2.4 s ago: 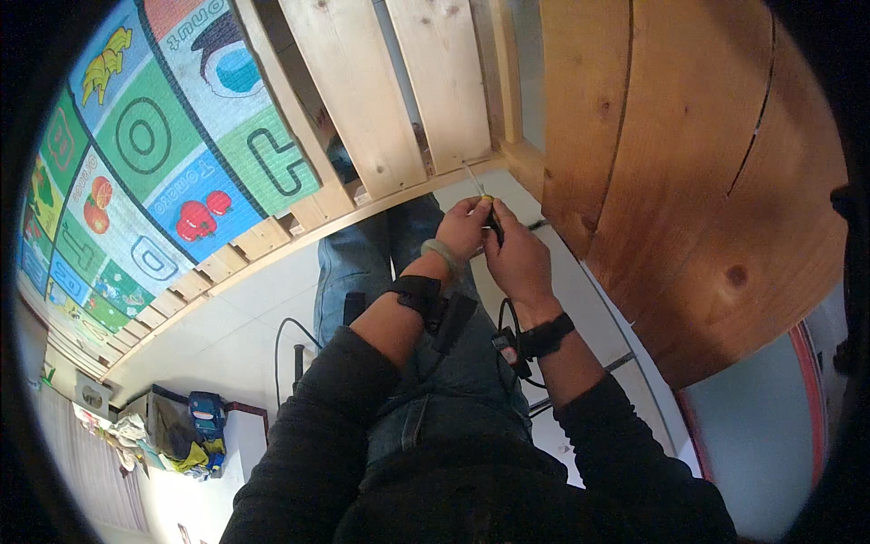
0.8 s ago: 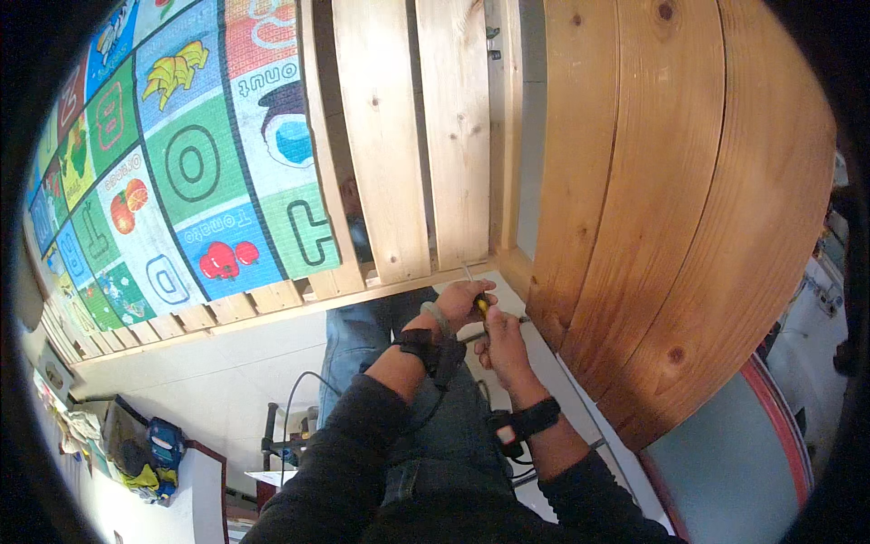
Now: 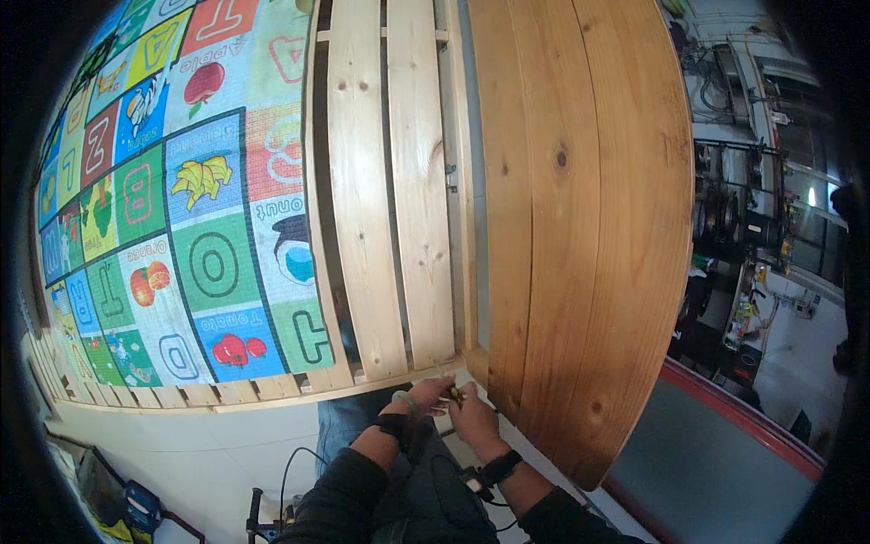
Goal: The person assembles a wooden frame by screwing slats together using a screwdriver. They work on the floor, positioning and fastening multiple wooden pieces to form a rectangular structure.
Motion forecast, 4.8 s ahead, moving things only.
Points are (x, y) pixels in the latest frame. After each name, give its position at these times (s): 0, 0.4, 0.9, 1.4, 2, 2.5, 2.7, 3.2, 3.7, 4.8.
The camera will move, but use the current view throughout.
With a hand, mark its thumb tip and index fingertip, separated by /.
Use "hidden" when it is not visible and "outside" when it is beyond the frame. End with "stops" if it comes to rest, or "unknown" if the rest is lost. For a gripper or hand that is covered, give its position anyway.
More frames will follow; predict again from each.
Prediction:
right hand: (454, 399)/(457, 398) (449, 397)/(454, 392) (452, 391)/(450, 398) (435, 399)/(448, 387) (435, 413)/(448, 397) (459, 400)/(460, 389) (462, 396)/(474, 386) (456, 401)/(462, 391) (463, 404)/(469, 390) (449, 397)/(460, 380)

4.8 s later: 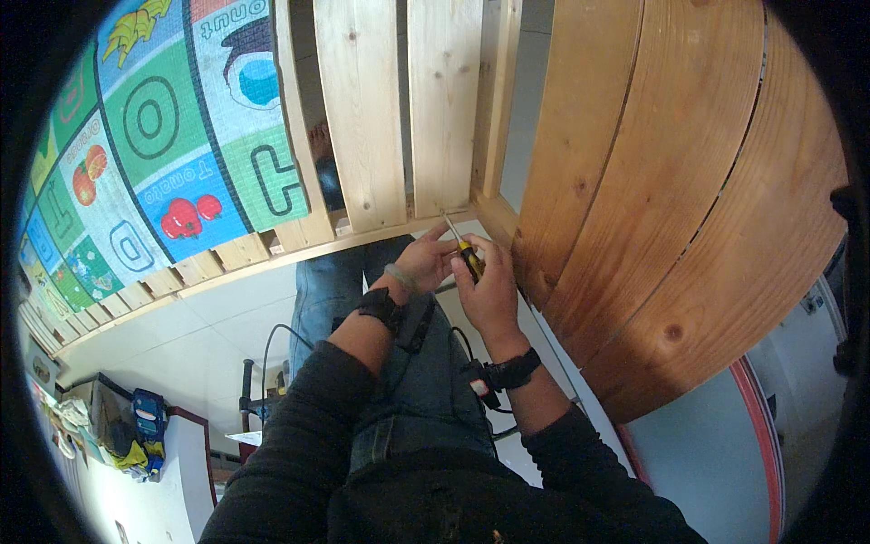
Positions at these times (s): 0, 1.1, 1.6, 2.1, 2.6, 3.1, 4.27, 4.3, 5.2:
black and yellow screwdriver: (466, 250) (458, 250) (468, 250) (470, 249) (465, 249) (467, 245) (434, 255) (435, 255) (110, 124)
left hand: (457, 232)/(467, 227) (457, 240)/(458, 237) (468, 232)/(470, 236) (461, 230)/(465, 233) (454, 228)/(456, 236) (444, 214)/(455, 222) (190, 257)/(198, 257) (187, 260)/(193, 260) (73, 160)/(65, 159)
right hand: (458, 260)/(474, 239) (466, 258)/(477, 247) (472, 269)/(481, 256) (473, 270)/(479, 250) (471, 275)/(479, 254) (480, 276)/(478, 264) (462, 286)/(455, 271) (459, 290)/(452, 275) (113, 134)/(116, 118)

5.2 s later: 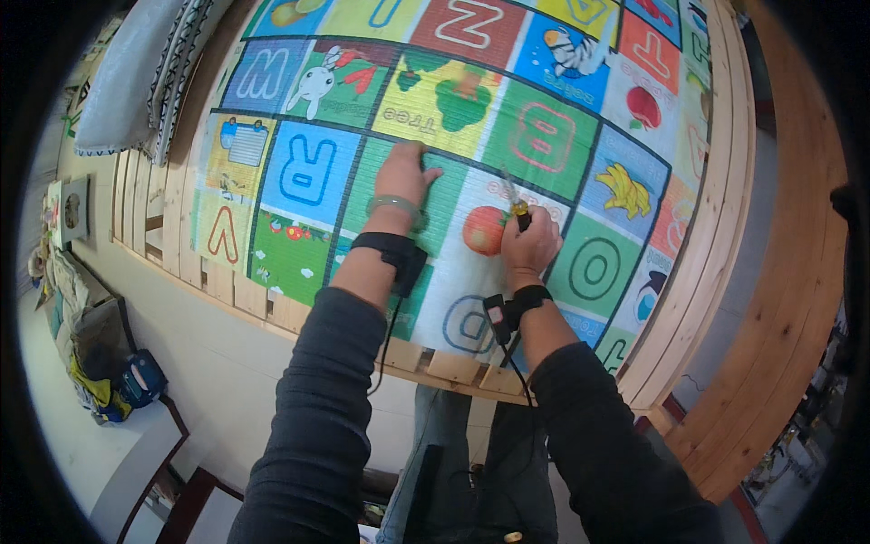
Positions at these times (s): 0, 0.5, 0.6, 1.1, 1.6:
black and yellow screwdriver: (519, 208) (531, 216) (533, 216) stops
left hand: (436, 170)/(424, 153) (379, 171)/(378, 170) (323, 179)/(321, 178) (258, 186)/(220, 181) (295, 198)/(277, 176)

